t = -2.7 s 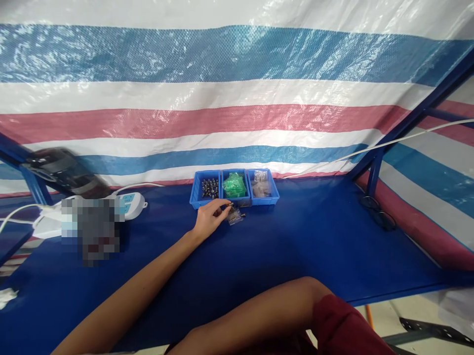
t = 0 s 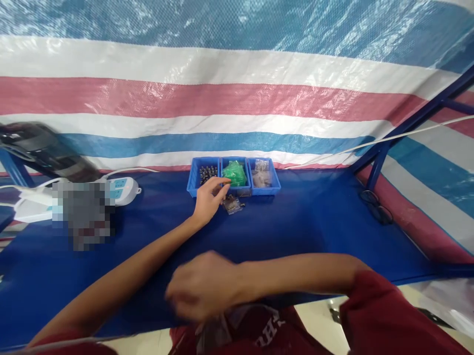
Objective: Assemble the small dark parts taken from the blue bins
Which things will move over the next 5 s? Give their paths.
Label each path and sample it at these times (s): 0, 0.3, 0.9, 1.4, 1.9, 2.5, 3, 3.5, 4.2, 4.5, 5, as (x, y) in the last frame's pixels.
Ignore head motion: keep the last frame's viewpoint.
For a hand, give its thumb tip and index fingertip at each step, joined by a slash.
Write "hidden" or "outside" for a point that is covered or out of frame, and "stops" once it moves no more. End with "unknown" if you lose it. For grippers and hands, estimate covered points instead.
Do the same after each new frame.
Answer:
small dark part: (227, 182) (238, 191) (233, 192) (233, 196) (236, 192) (237, 189) (235, 193) (223, 169) hidden hidden hidden
small dark part: hidden hidden hidden hidden hidden hidden hidden hidden hidden (202, 174) (230, 199)
left hand: (229, 188)/(232, 183) (232, 195)/(236, 189) (227, 194)/(230, 188) (230, 197)/(230, 193) (233, 197)/(235, 191) (232, 195)/(233, 189) (230, 196)/(234, 193) (220, 168)/(223, 168) (203, 177)/(203, 176) (203, 173)/(204, 173) (228, 202)/(230, 201)
right hand: (171, 284)/(171, 281) (251, 194)/(244, 196) (239, 197)/(236, 193) (234, 201)/(232, 198) (240, 195)/(236, 192) (244, 192)/(238, 195) (245, 193)/(238, 196) (245, 192)/(238, 196) (244, 193)/(237, 197) (244, 193)/(237, 197) (243, 207)/(243, 207)

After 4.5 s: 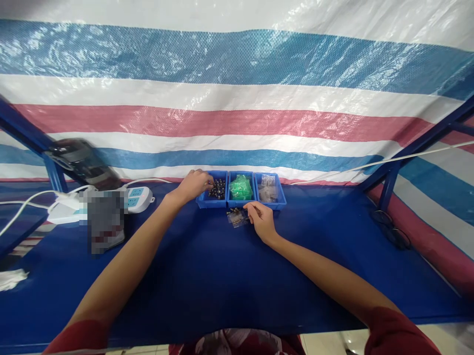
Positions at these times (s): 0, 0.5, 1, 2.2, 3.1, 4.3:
small dark part: (212, 185) (237, 211) (239, 205) (241, 206) (241, 205) (244, 214)
left hand: (213, 185)/(214, 185) (235, 214)/(237, 213) (234, 210)/(237, 206) (236, 212)/(241, 208) (236, 212)/(240, 205) (240, 218)/(240, 215)
right hand: (250, 205)/(244, 210) (249, 219)/(249, 219) (244, 210)/(243, 208) unknown

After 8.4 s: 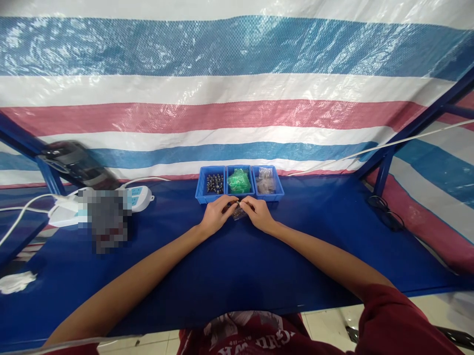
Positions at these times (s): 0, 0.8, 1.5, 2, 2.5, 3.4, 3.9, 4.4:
left hand: (236, 206)/(239, 200) (235, 206)/(237, 200) (235, 205)/(237, 201) (234, 205)/(236, 200) (233, 205)/(235, 200) (231, 203)/(237, 199) (234, 204)/(234, 209) (234, 203)/(235, 203)

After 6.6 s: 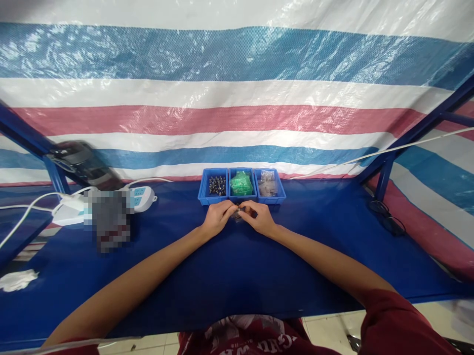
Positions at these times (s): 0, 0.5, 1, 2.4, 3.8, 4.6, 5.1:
small dark part: (238, 207) (241, 204) (222, 175) hidden hidden hidden hidden
left hand: (236, 207)/(234, 214) (237, 208)/(240, 204) (223, 178)/(222, 178) (231, 202)/(231, 204) (238, 211)/(238, 211) (237, 210)/(238, 207) (239, 212)/(242, 208)
right hand: (240, 213)/(239, 209) (243, 206)/(240, 207) (245, 205)/(240, 210) (235, 221)/(237, 215) (251, 204)/(249, 210) (244, 209)/(243, 211) (245, 209)/(243, 211)

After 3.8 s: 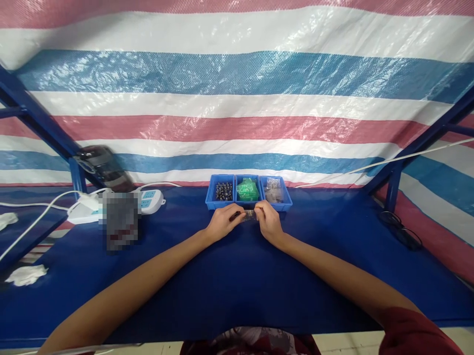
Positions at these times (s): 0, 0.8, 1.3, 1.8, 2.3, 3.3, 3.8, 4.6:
right hand: (258, 208)/(255, 214) (251, 213)/(249, 215) stops

